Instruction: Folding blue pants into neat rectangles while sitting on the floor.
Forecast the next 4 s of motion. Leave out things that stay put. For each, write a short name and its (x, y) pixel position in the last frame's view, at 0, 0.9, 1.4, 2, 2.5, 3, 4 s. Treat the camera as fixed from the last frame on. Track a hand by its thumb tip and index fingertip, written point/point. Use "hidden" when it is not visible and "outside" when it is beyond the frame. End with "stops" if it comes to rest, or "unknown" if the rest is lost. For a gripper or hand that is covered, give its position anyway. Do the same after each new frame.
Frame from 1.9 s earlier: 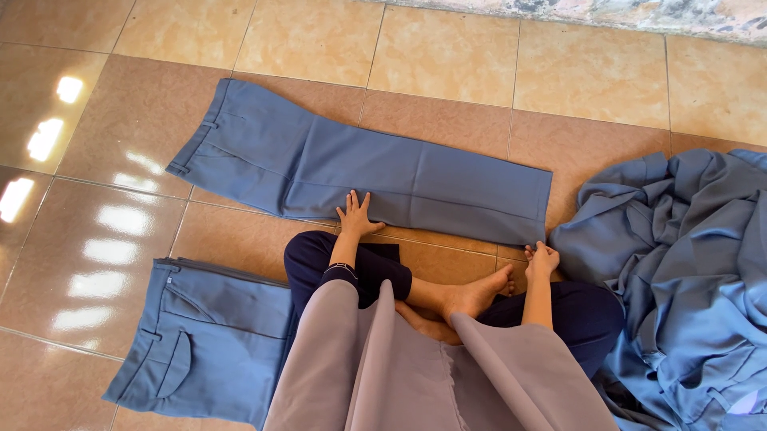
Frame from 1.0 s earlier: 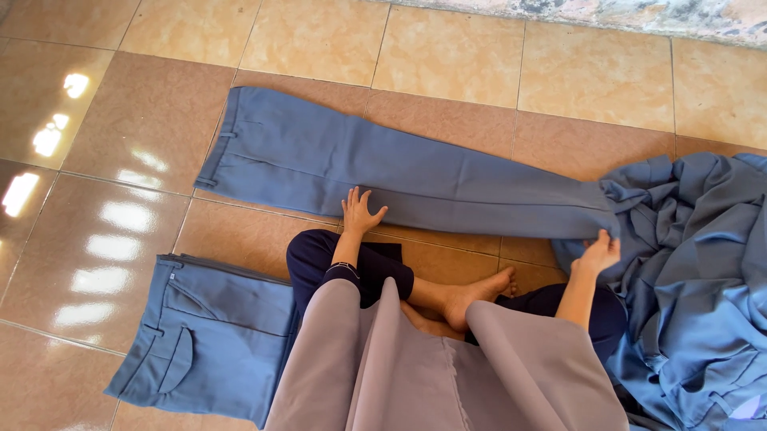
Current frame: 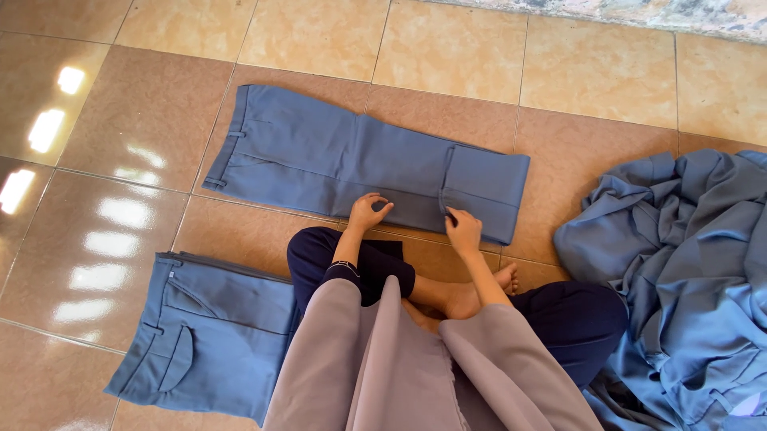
blue pants: (369, 164) (348, 161) (348, 161) (428, 180) (466, 196) (448, 189) (422, 189)
left hand: (394, 203)/(388, 201) (359, 194)/(360, 180) (360, 203)/(348, 188) (382, 200)/(367, 183) (391, 204)/(366, 185) (395, 202)/(378, 187) (393, 197)/(392, 200)
right hand: (446, 216)/(446, 208) (451, 214)/(462, 203) (458, 219)/(467, 215) (563, 222)/(573, 221) (593, 229)/(603, 234) (517, 213)/(524, 198) (393, 233)/(392, 214)

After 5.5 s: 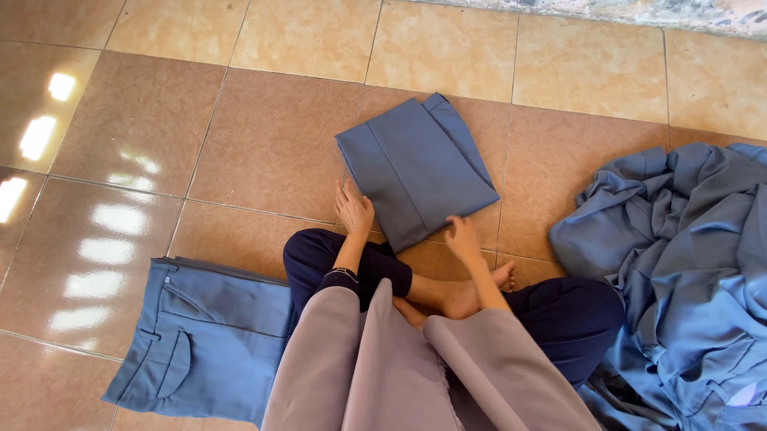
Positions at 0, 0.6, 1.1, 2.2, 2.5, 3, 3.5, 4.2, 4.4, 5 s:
blue pants: (417, 168) (432, 177) (449, 185) (452, 187) stops
left hand: (364, 199)/(346, 177) (398, 219)/(383, 190) (397, 217)/(379, 203) (396, 217)/(385, 205) (402, 220)/(389, 204) (409, 213)/(398, 216) (407, 219)/(394, 204) (403, 218)/(391, 212) (403, 211)/(388, 207) (403, 192)/(389, 190)
right hand: (447, 232)/(447, 218) (453, 231)/(452, 233) (467, 227)/(481, 223) (475, 235)/(484, 234) (466, 249)/(482, 239) (468, 232)/(473, 229) (461, 232)/(482, 234) (459, 230)/(477, 231) (469, 229)/(483, 233) (475, 214)/(485, 213)

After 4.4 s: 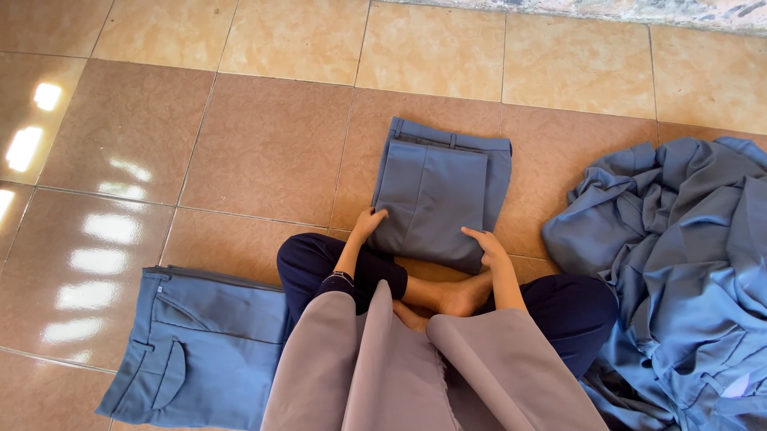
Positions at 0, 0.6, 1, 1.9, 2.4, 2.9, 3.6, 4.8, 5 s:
blue pants: (437, 194) (440, 192) (437, 191) (439, 191) (442, 189) (439, 191) (435, 193) (474, 150) (432, 179)
left hand: (394, 212)/(380, 208) (394, 193)/(381, 191) (401, 225)/(387, 216) (393, 196)/(380, 194) (389, 185)/(380, 187) (391, 185)/(377, 188) (387, 219)/(370, 218) (465, 235)/(466, 222) (436, 231)/(444, 237)
right hand: (460, 228)/(474, 231) (466, 213)/(476, 212) (455, 240)/(475, 218) (466, 225)/(474, 220) (464, 213)/(471, 219) (460, 222)/(465, 223) (458, 238)/(470, 238) (398, 186)/(406, 163) (368, 223)/(377, 211)

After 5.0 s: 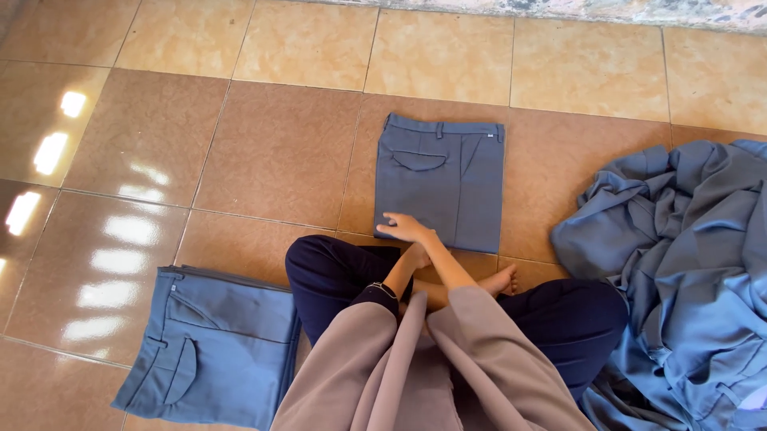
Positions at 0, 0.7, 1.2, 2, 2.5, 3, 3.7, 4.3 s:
left hand: (444, 235)/(453, 242) (395, 223)/(373, 216) (378, 215)/(375, 210) (382, 225)/(372, 211) (394, 227)/(378, 228) (396, 216)/(389, 211) (402, 226)/(388, 223) (388, 207)/(369, 206)
right hand: (376, 226)/(385, 215) (476, 228)/(499, 219) (483, 223)/(494, 214) (479, 235)/(494, 233) (464, 236)/(484, 231) (469, 231)/(481, 229) (474, 230)/(485, 228) (480, 223)/(494, 224)

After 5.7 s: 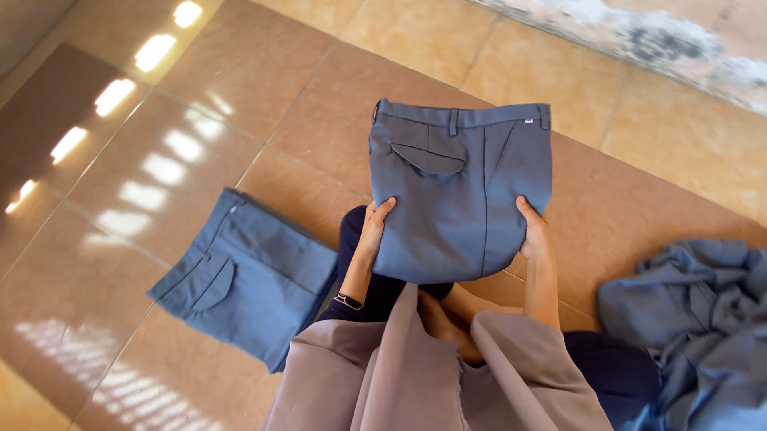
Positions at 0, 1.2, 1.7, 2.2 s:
blue pants: (461, 189) (238, 266) (244, 271) (235, 280)
left hand: (399, 195)/(398, 203) (212, 314)/(222, 322) (234, 328)/(223, 323) (240, 321)/(197, 330)
right hand: (518, 194)/(524, 190) (268, 219)/(274, 215) (308, 238)/(300, 213) (271, 266)/(263, 236)

